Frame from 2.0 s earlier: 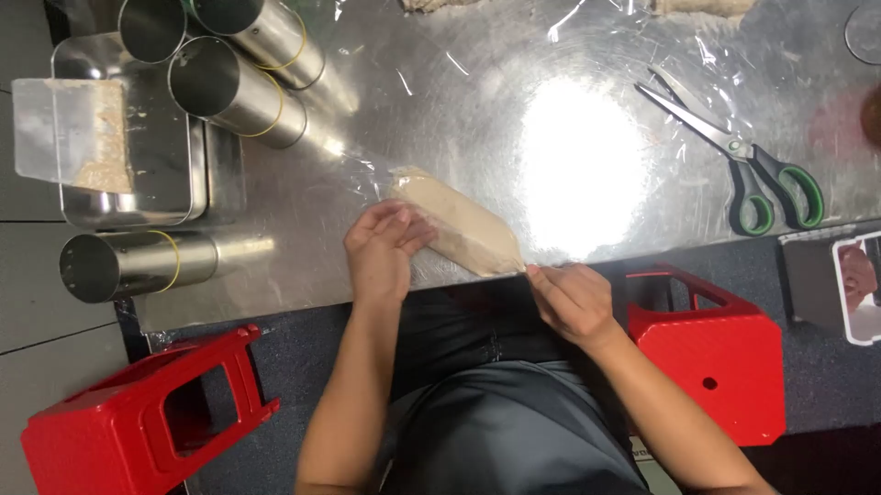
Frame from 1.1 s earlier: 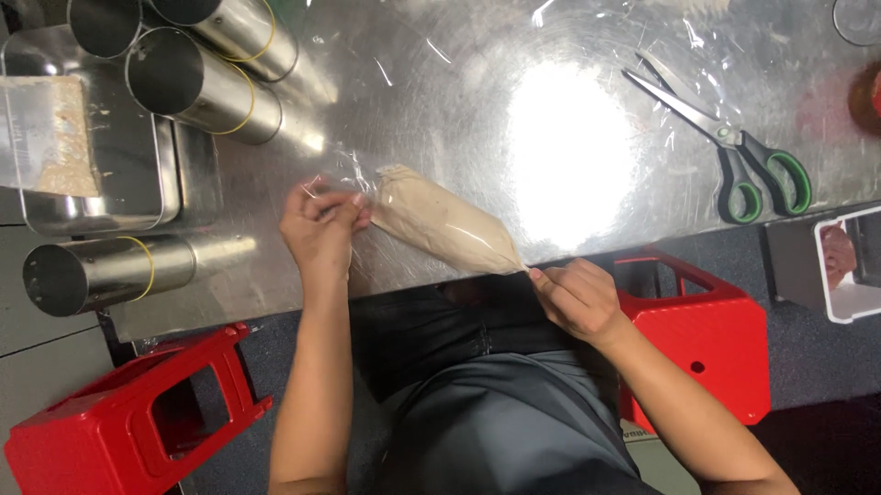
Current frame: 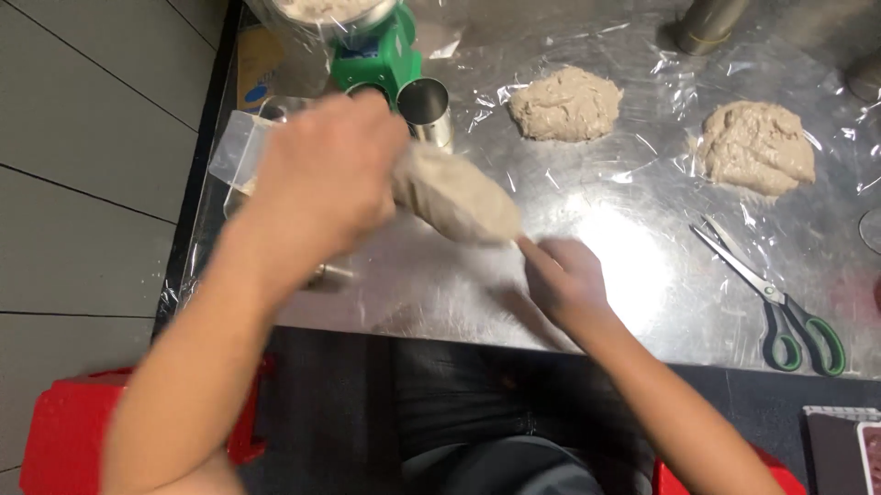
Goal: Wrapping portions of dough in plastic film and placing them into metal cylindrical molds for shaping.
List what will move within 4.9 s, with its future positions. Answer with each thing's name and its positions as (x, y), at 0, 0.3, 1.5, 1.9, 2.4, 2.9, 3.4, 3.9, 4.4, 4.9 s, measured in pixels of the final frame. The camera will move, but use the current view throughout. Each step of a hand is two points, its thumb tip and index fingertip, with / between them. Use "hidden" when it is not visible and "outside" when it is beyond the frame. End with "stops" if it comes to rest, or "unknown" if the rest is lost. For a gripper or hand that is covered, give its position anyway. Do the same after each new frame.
dough portion wrapped in plastic film: (454, 194) (333, 107) (353, 102) (355, 116) (400, 122) (384, 125) (395, 190) (443, 252) (452, 252) (449, 237)
steel cylindrical mold: (401, 168) (401, 168) (401, 168) (401, 168) (417, 186) (411, 189) (417, 222) (453, 255) (458, 259) (450, 240)
left hand: (380, 177)/(376, 159) outside (288, 51)/(293, 56) (317, 62)/(311, 81) (344, 67)/(363, 74) (314, 73)/(334, 84) (360, 138)/(398, 139) (436, 272)/(420, 245) (453, 267)/(447, 257) (455, 261)/(456, 266)
right hand: (544, 256)/(520, 235) (411, 163)/(434, 184) (401, 153)/(395, 155) (416, 153)/(399, 118) (402, 179)/(413, 113) (388, 184)/(397, 99) (401, 239)/(407, 160) (428, 288)/(419, 222) (450, 283)/(439, 207) (453, 274)/(469, 249)

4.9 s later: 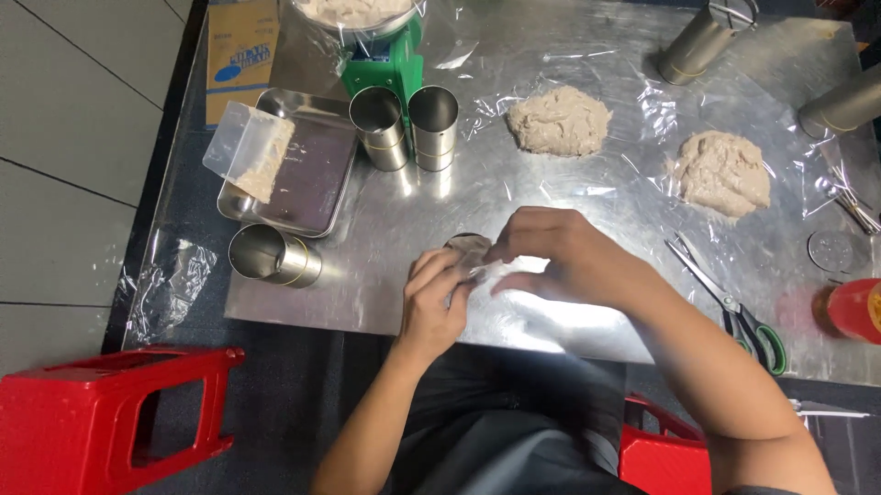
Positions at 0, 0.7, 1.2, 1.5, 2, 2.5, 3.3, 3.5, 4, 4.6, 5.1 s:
dough portion wrapped in plastic film: (472, 254) (462, 250) (462, 254) (465, 255) (459, 252) (464, 255) (465, 263) (463, 263) (458, 263) (460, 272) (463, 268)
left hand: (471, 274)/(473, 279) (498, 319)/(475, 270) (463, 300)/(470, 303) (463, 299)/(471, 300) (442, 275)/(447, 284) (442, 261)/(442, 269) (446, 290)/(389, 253) (477, 303)/(438, 270) (452, 290)/(461, 298) (458, 281)/(452, 282) (465, 283)/(452, 289)
right hand: (483, 293)/(499, 270) (483, 253)/(477, 246) (482, 233)/(470, 220) (434, 291)/(509, 273) (439, 277)/(462, 276) (470, 344)/(442, 281) (491, 287)/(471, 262) (470, 276)/(475, 275) (462, 325)/(454, 271) (465, 262)/(470, 270) (472, 262)/(478, 266)

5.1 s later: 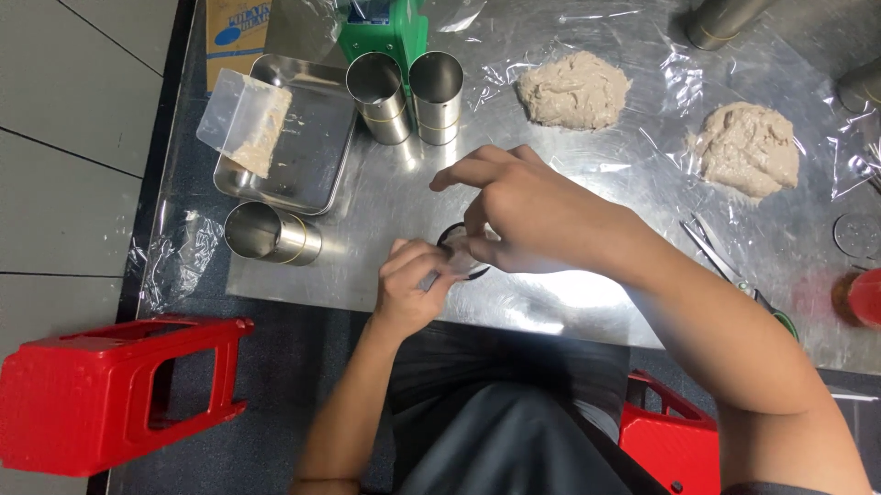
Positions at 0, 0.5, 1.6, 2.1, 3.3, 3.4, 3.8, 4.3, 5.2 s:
dough portion wrapped in plastic film: (461, 253) (457, 251) (455, 247) (466, 244) (450, 247) (447, 242) (452, 240) (444, 243) (445, 256)
left hand: (464, 267)/(450, 273) (462, 279)/(460, 267) (447, 243)/(447, 203) (452, 234)/(450, 245) (438, 220)/(434, 224) (440, 221)/(438, 221) (438, 247)/(427, 238) (440, 241)/(438, 222) (431, 252)/(436, 261)
right hand: (468, 248)/(476, 252) (456, 242)/(477, 254) (435, 239)/(446, 248) (469, 225)/(518, 237) (434, 266)/(450, 242) (448, 240)/(456, 237) (449, 259)/(463, 208) (441, 266)/(458, 241) (403, 219)/(464, 255)

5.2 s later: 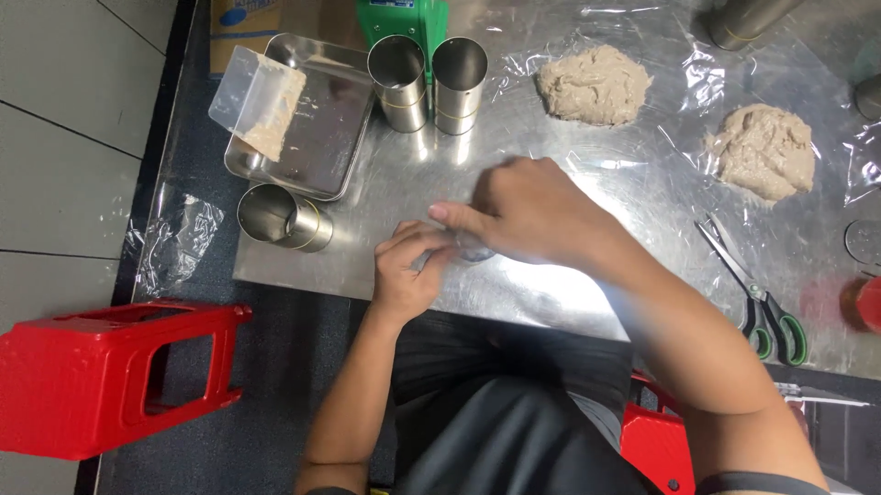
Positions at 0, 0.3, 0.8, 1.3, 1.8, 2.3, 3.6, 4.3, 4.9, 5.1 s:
dough portion wrapped in plastic film: (469, 245) (480, 231) (474, 235) (471, 231) (476, 229) (477, 221) (454, 233) (443, 224) (450, 224) (449, 219)
left hand: (453, 240)/(459, 250) (454, 244)/(459, 254) (455, 245)/(461, 250) (443, 237)/(450, 245) (453, 248)/(450, 251) (454, 250)/(455, 255) (442, 203)/(449, 220) (433, 190)/(423, 212) (458, 198)/(464, 205) (455, 205)/(458, 211)
right hand: (432, 204)/(488, 244) (484, 187)/(514, 207) (468, 216)/(458, 207) (451, 209)/(457, 191) (524, 216)/(554, 207) (513, 163)/(542, 178) (432, 230)/(439, 217) (434, 252)/(440, 216) (435, 239)/(446, 203) (429, 227)/(430, 173)

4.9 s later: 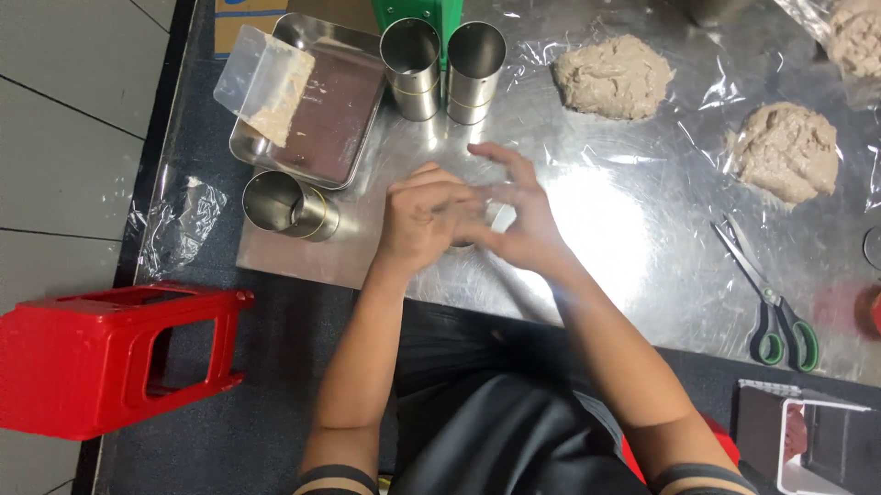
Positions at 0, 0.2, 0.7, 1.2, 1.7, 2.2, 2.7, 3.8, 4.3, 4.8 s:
dough portion wrapped in plastic film: (464, 220) (463, 215) (460, 219) (466, 218) (457, 223) (454, 219) (457, 219) (450, 217) (440, 214) (432, 214)
left hand: (473, 194)/(480, 202) (470, 202)/(474, 208) (457, 189)/(467, 203) (466, 186)/(476, 202) (463, 181)/(461, 201) (431, 218)/(422, 219) (450, 227)/(416, 200) (435, 211)/(425, 190) (427, 198)/(429, 212) (423, 192)/(427, 211)
right hand: (448, 235)/(460, 199) (442, 222)/(444, 166) (444, 247)/(451, 189) (448, 221)/(455, 207) (448, 241)/(465, 207) (469, 203)/(480, 195) (459, 213)/(468, 202) (433, 202)/(440, 198) (422, 224)/(429, 211) (426, 226)/(432, 216)

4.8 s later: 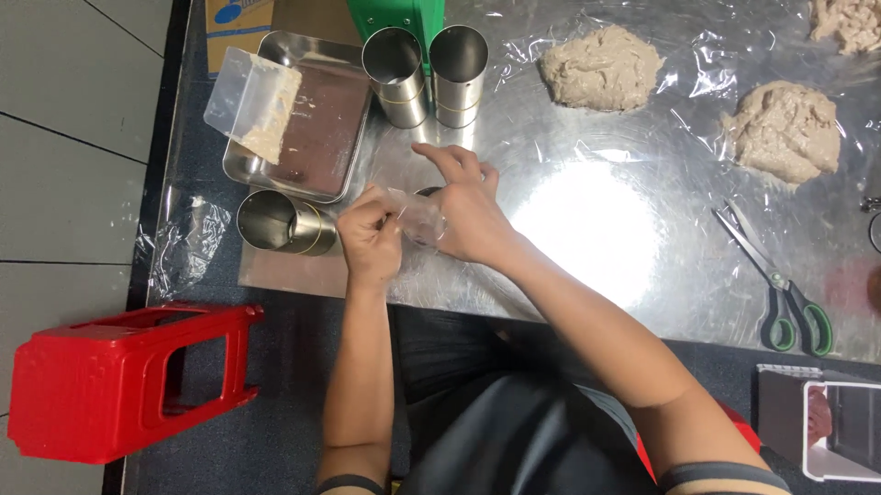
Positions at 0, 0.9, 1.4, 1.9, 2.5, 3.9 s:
left hand: (412, 199)/(417, 218) (403, 199)/(403, 219) (436, 195)/(436, 203) (425, 187)/(434, 208) stops
right hand: (418, 233)/(423, 222) (427, 227)/(428, 205) (428, 236)/(432, 188) (416, 234)/(441, 216) (436, 227)/(442, 210) (425, 220)/(438, 208)

